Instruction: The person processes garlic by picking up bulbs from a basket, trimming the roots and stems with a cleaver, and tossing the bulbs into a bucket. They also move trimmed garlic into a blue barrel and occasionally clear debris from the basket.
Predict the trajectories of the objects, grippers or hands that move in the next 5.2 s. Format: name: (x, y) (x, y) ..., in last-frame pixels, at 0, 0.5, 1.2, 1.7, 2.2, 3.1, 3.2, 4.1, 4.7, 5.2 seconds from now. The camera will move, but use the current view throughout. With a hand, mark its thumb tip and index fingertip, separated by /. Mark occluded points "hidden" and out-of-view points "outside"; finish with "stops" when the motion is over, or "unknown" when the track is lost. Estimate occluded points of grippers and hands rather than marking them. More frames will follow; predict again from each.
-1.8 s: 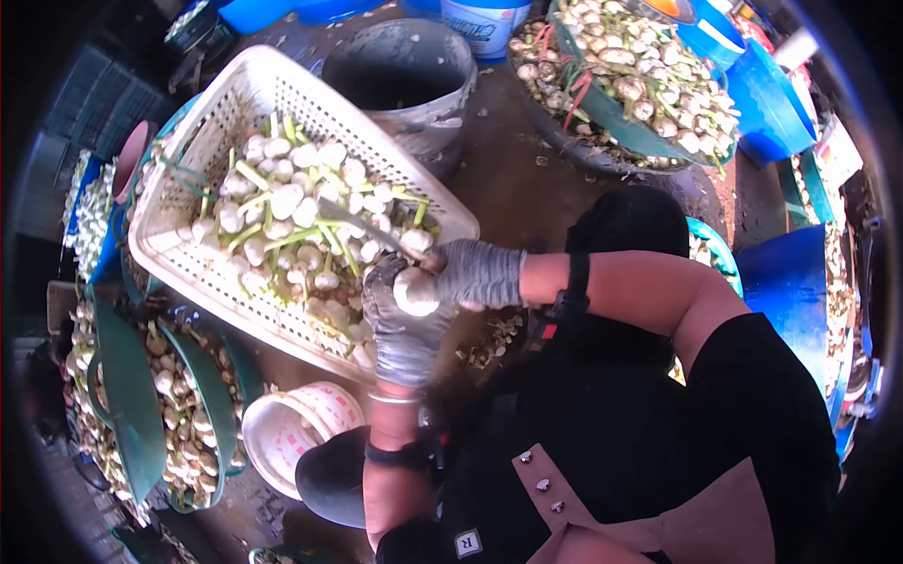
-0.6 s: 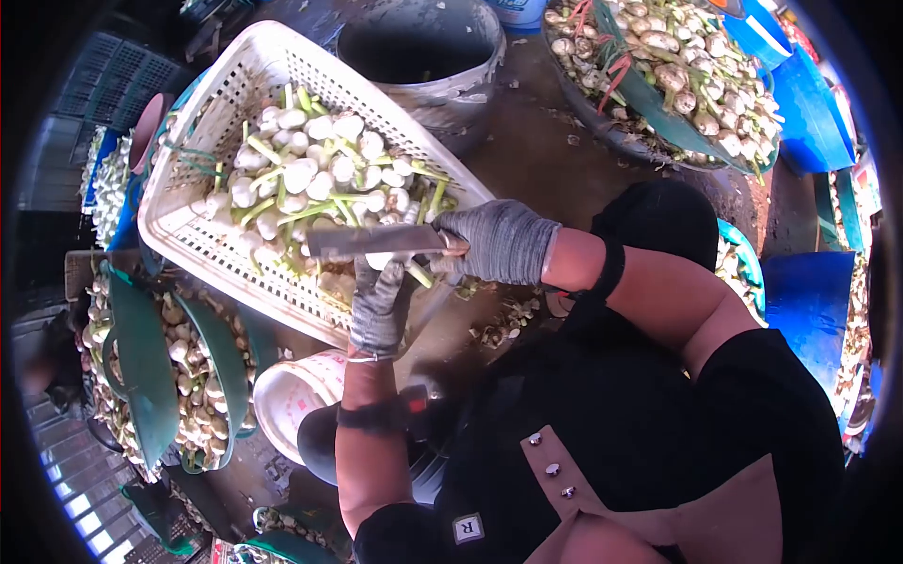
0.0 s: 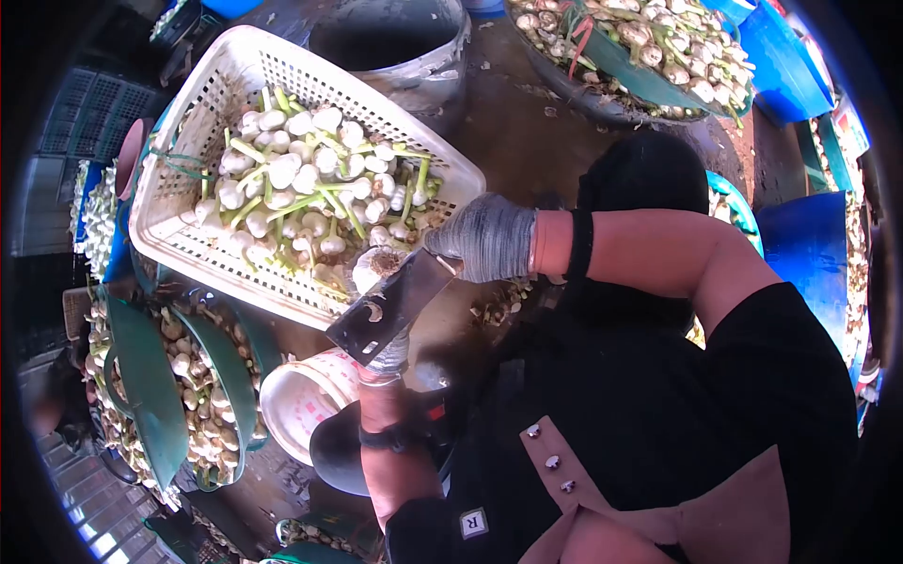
steel cleaver with wooden handle: (392, 303) (351, 224) (378, 275) (412, 210) (375, 211) (367, 41) outside (353, 164) (317, 195) (374, 208)
garlic bulb with stem: (378, 269) (377, 262) (371, 253) (353, 273) (388, 267) (421, 147) (407, 75) hidden hidden hidden
garlic bulb with stem: hidden hidden hidden hidden hidden hidden hidden hidden (362, 254) (344, 271)
left hand: (405, 304)/(393, 280) (418, 264)/(391, 237) (400, 254)/(380, 235) (377, 260)/(324, 262) (355, 276)/(378, 235) (399, 233)/(374, 223) (375, 225)/(356, 220) (327, 193)/(323, 182) (383, 253)/(374, 239) (356, 266)/(340, 256)
right hand: (444, 265)/(439, 256) (419, 247)/(436, 226) (441, 259)/(442, 246) (462, 221)/(470, 212) (402, 286)/(386, 234) (416, 106)/(433, 102) (411, 57)/(423, 48) (417, 172)/(424, 154) (375, 248)/(410, 212) (419, 264)/(438, 248)

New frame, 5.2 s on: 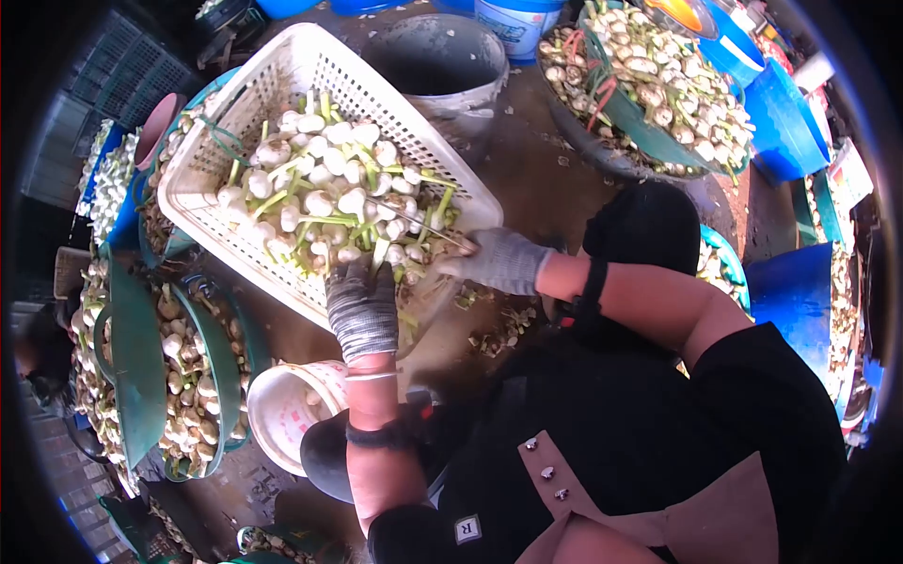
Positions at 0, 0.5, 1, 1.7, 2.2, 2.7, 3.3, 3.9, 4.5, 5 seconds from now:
steel cleaver with wooden handle: (409, 220) (429, 190) (396, 279) (438, 167) (458, 150) (472, 31) (400, 271) (395, 298) (418, 200) (451, 200)
garlic bulb with stem: (372, 274) (393, 257) (393, 249) (388, 282) (446, 222) (444, 28) hidden hidden hidden hidden
garlic bulb with stem: hidden hidden hidden hidden hidden hidden (369, 251) (387, 265) (416, 246) (386, 253)
left hand: (385, 270)/(371, 259) (418, 266)/(377, 229) (416, 284)/(405, 251) (436, 288)/(397, 252) (409, 240)/(414, 221) (373, 198)/(335, 201) (386, 281)/(379, 270) (405, 300)/(398, 288) (404, 254)/(396, 215) (403, 252)/(404, 239)
right hand: (444, 277)/(461, 267) (429, 225)/(432, 244) (468, 271)/(464, 251) (477, 198)/(483, 192) (457, 195)/(444, 223) (461, 94)/(459, 106) (460, 250)/(451, 235) (460, 264)/(451, 255) (420, 256)/(428, 227) (487, 245)/(492, 233)

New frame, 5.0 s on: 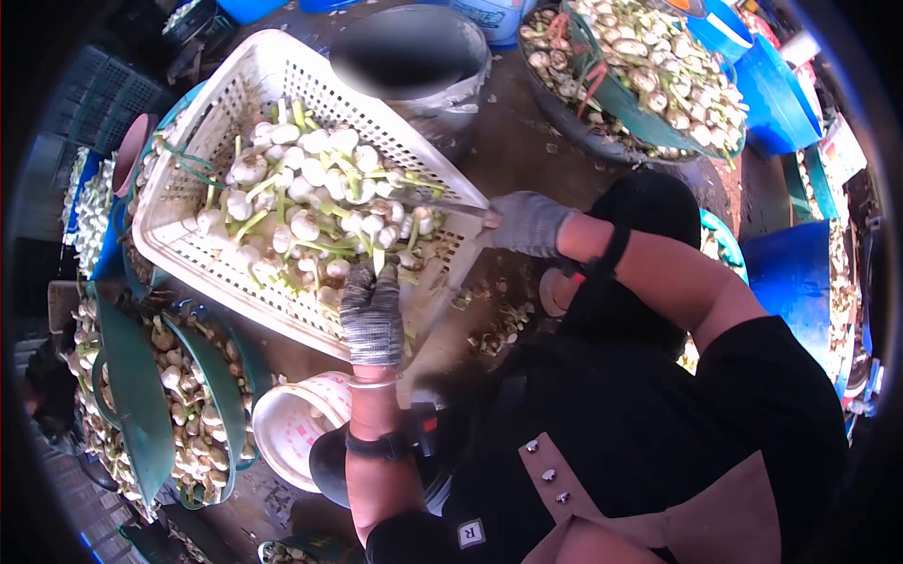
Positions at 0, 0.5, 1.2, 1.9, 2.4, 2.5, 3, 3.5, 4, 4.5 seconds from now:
steel cleaver with wooden handle: (440, 206) outside (415, 37) (389, 80) (365, 279) (379, 311) (392, 339) (405, 207) (350, 296) (417, 267)
garlic bulb with stem: (377, 274) (425, 54) hidden hidden hidden hidden hidden hidden hidden hidden
garlic bulb with stem: hidden hidden hidden (356, 162) (361, 256) (364, 279) (378, 291) (396, 314) (399, 309) (399, 267)
left hand: (394, 271)/(394, 257) (364, 204)/(358, 194) (325, 169)/(310, 153) (372, 166)/(348, 152) (380, 285)/(365, 258) (383, 301)/(375, 276) (390, 321)/(379, 305) (434, 311)/(395, 281) (401, 298)/(381, 267) (414, 296)/(403, 275)
right hand: (481, 252)/(486, 237) (452, 48)/(453, 32) (435, 99)/(416, 97) (445, 135)/(440, 133) (444, 259)/(431, 242) (447, 274)/(431, 258) (448, 309)/(423, 285) (452, 222)/(454, 210) (419, 315)/(408, 269) (478, 269)/(480, 251)

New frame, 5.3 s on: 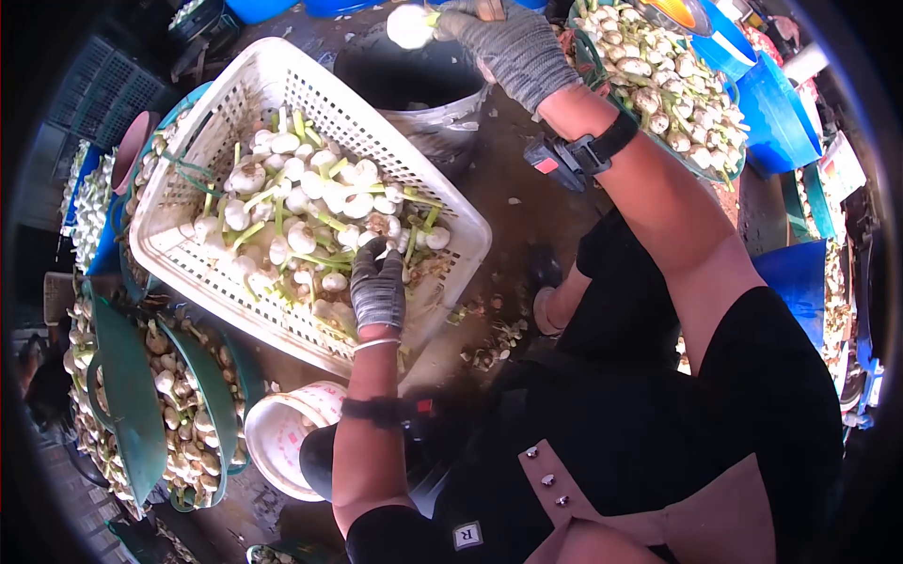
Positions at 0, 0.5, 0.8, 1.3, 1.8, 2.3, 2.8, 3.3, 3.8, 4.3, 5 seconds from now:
steel cleaver with wooden handle: (487, 7) (434, 109) (384, 268) (367, 233) (389, 217) (406, 224) (364, 276) (391, 344) (408, 322) (422, 104) (428, 115)
left hand: (392, 246)/(385, 237) (415, 215)/(412, 210) (398, 278)/(393, 250) (409, 299)/(381, 280) (402, 308)/(398, 279) (406, 301)/(351, 272) (418, 318)/(397, 285) (406, 327)/(404, 309) (405, 330)/(404, 318) (270, 376)/(250, 361) (415, 221)/(411, 207)
right hand: (447, 13)/(444, 16) (458, 190)/(457, 187) (449, 266)/(443, 245) (403, 286)/(402, 279) (400, 269)/(408, 284) (409, 294)/(421, 303) (420, 316)/(420, 289) (471, 311)/(466, 299) (464, 286)/(452, 275) (435, 187)/(430, 190) (455, 196)/(455, 198)

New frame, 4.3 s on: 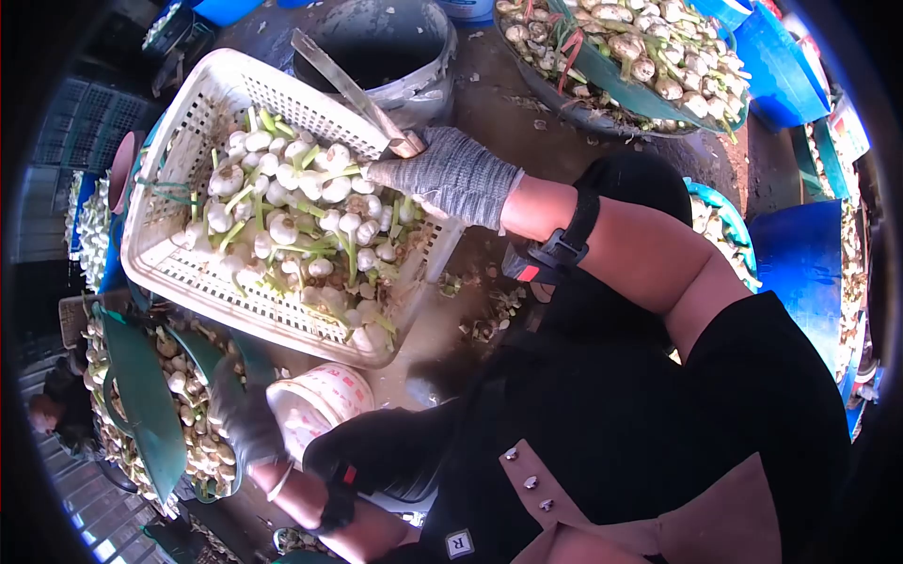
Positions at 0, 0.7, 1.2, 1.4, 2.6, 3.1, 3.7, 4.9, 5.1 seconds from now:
steel cleaver with wooden handle: (346, 87) (370, 94) (344, 286) (377, 245) (350, 345) (377, 333) (343, 280) (417, 97) outside
garlic bulb with stem: hidden hidden hidden (340, 305) (339, 292) (358, 307) (349, 296) (421, 180) outside
left hand: (253, 368)/(235, 357) (392, 198)/(388, 184) (375, 298)/(375, 280) (360, 307)/(362, 298) (356, 330)/(323, 307) (385, 336)/(364, 311) (385, 311)/(374, 287) (386, 269)/(350, 237) (363, 218)/(353, 196)
right hand: (368, 170)/(373, 171) (406, 172)/(411, 174) (401, 293)/(394, 263) (433, 270)/(440, 248) (418, 307)/(402, 286) (422, 284)/(415, 273) (409, 277)/(410, 255) (418, 139)/(429, 181) outside/(402, 10)

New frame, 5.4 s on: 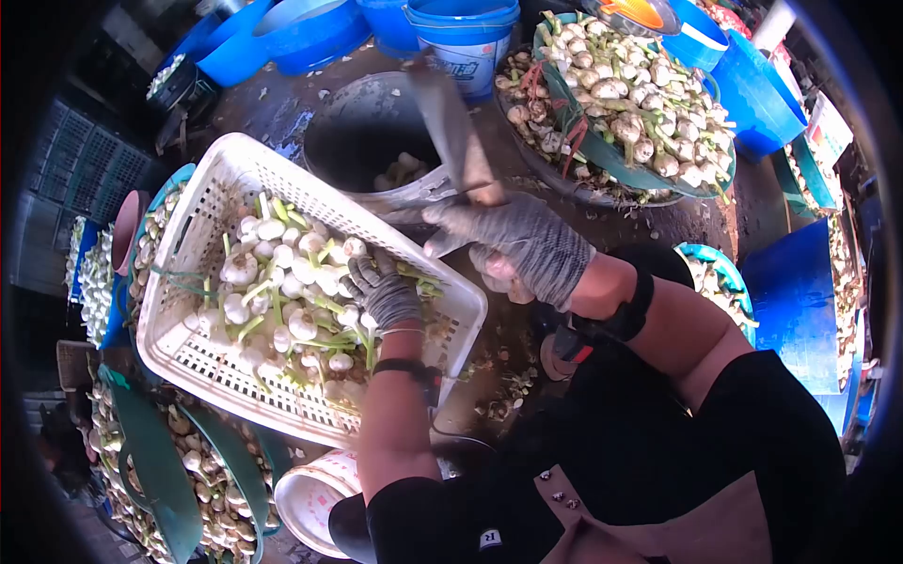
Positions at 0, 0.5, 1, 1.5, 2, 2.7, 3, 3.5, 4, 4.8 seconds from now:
steel cleaver with wooden handle: (451, 127) (371, 321) (359, 348) (379, 365) (390, 446) (387, 389) (399, 452) (399, 293) (384, 304) (413, 342)
small garlic bulb with stem: hidden hidden (384, 395) (376, 423) (385, 390) (388, 418) (392, 396) (284, 504) hidden hidden
left hand: (405, 269)/(380, 249) (389, 324)/(391, 307) (393, 398)/(387, 388) (408, 428)/(390, 389) (413, 412)/(397, 395) (415, 419)/(394, 401) (427, 416)/(403, 399) (288, 507)/(258, 502) (408, 349)/(408, 343) (383, 389)/(387, 378)
right hand: (438, 221)/(422, 218) (438, 336)/(444, 315) (407, 409)/(405, 385) (395, 405)/(409, 415) (455, 428)/(450, 413) (451, 398)/(445, 377) (453, 428)/(448, 413) (450, 342)/(463, 326) (441, 353)/(456, 334) (469, 356)/(473, 336)

